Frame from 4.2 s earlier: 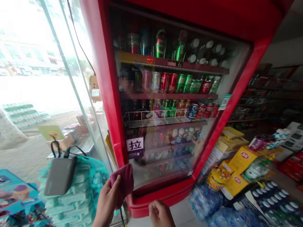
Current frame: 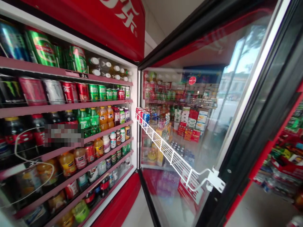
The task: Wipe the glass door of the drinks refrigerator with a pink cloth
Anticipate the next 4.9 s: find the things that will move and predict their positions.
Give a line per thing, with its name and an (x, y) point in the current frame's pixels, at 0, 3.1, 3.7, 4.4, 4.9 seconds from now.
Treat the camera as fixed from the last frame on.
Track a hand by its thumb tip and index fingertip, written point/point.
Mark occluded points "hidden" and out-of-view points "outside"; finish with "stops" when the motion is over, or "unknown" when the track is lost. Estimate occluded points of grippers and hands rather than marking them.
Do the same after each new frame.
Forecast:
pink cloth: hidden (154, 139) (158, 103) (160, 97) (160, 98)

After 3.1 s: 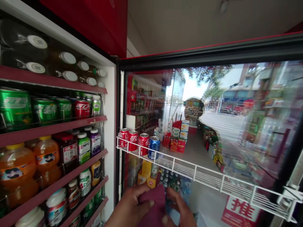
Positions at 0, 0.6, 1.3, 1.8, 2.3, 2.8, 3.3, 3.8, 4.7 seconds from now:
pink cloth: (154, 205) (155, 125) (154, 113) (153, 114) (143, 107) (132, 95) (134, 96) (145, 96) (173, 97)
left hand: (156, 203)/(156, 204) (153, 121)/(149, 122) (150, 109)/(147, 110) (150, 123)/(151, 112) (141, 115)/(140, 103) (131, 103)/(128, 91) (134, 103)/(131, 91) (145, 105)/(142, 92) (172, 107)/(170, 90)

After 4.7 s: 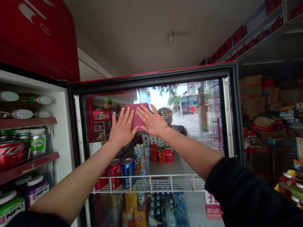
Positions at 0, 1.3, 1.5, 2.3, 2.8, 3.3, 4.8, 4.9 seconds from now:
pink cloth: (136, 116) (179, 113) (187, 112) (211, 111) (211, 125) (193, 125) (135, 128) (131, 129)
left hand: (138, 126)/(133, 110) (181, 123)/(176, 107) (190, 123)/(184, 106) (212, 122)/(211, 105) (212, 137)/(208, 119) (194, 138)/(190, 120) (135, 141)/(131, 124) (131, 141)/(128, 125)
right hand: (139, 126)/(135, 112) (182, 123)/(177, 107) (190, 122)/(185, 106) (211, 122)/(210, 105) (210, 138)/(210, 120) (190, 141)/(190, 122) (133, 143)/(132, 126) (129, 143)/(127, 126)

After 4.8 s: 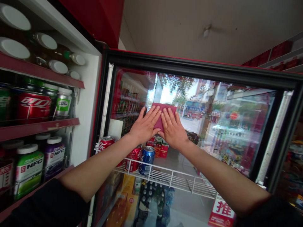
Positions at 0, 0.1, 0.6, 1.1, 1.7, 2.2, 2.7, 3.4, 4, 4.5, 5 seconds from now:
pink cloth: (163, 117) (158, 116) (133, 114) (118, 115) (118, 120) (134, 124) (158, 127) (202, 140) (228, 149) (240, 153) (250, 127)
left hand: (160, 129)/(161, 111) (155, 128)/(156, 111) (131, 125)/(131, 109) (114, 126)/(116, 110) (115, 130)/(117, 115) (132, 134)/(133, 118) (156, 139)/(159, 122) (200, 152)/(204, 135) (230, 162)/(232, 143) (243, 165)/(254, 150) (266, 140)/(268, 119)
right hand: (157, 131)/(161, 113) (153, 130)/(156, 112) (129, 127)/(131, 110) (114, 127)/(116, 111) (119, 130)/(116, 117) (137, 131)/(133, 120) (163, 137)/(158, 125) (206, 153)/(201, 137) (233, 163)/(228, 147) (246, 167)/(247, 155) (268, 169)/(266, 154)

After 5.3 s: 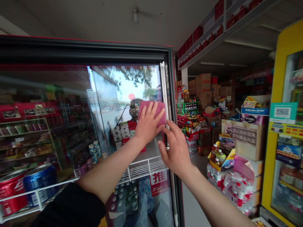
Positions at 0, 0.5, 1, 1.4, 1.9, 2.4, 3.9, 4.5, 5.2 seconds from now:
pink cloth: (152, 116) (118, 95) (98, 104) (103, 124) (70, 118) outside outside outside outside
left hand: (162, 123)/(163, 107) (136, 101)/(126, 81) (116, 112)/(107, 93) (120, 135)/(116, 112) (93, 126)/(82, 104) (36, 108)/outside (8, 104)/outside outside (17, 94)/outside
right hand: (160, 142)/(160, 128) (154, 158)/(155, 141) (125, 158)/(128, 138) (105, 164)/(107, 144) (83, 168)/(85, 148) (59, 177)/(60, 157) (25, 198)/(27, 178) (31, 198)/(33, 179) (55, 187)/(54, 168)

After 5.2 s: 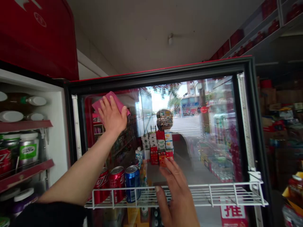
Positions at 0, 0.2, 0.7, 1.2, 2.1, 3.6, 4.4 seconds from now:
pink cloth: (111, 108) (144, 112) (138, 101) (148, 103) (200, 103) (217, 104) (226, 133)
left hand: (127, 108)/(113, 97) (156, 116)/(149, 100) (155, 100)/(138, 87) (161, 107)/(148, 93) (212, 111)/(205, 91) (230, 112)/(227, 93) (240, 144)/(235, 123)
right hand: (160, 187)/(159, 169) (167, 181)/(166, 162) (193, 175)/(191, 159) (195, 177)/(191, 162) (212, 181)/(208, 167) (235, 191)/(228, 176) (249, 183)/(242, 169)

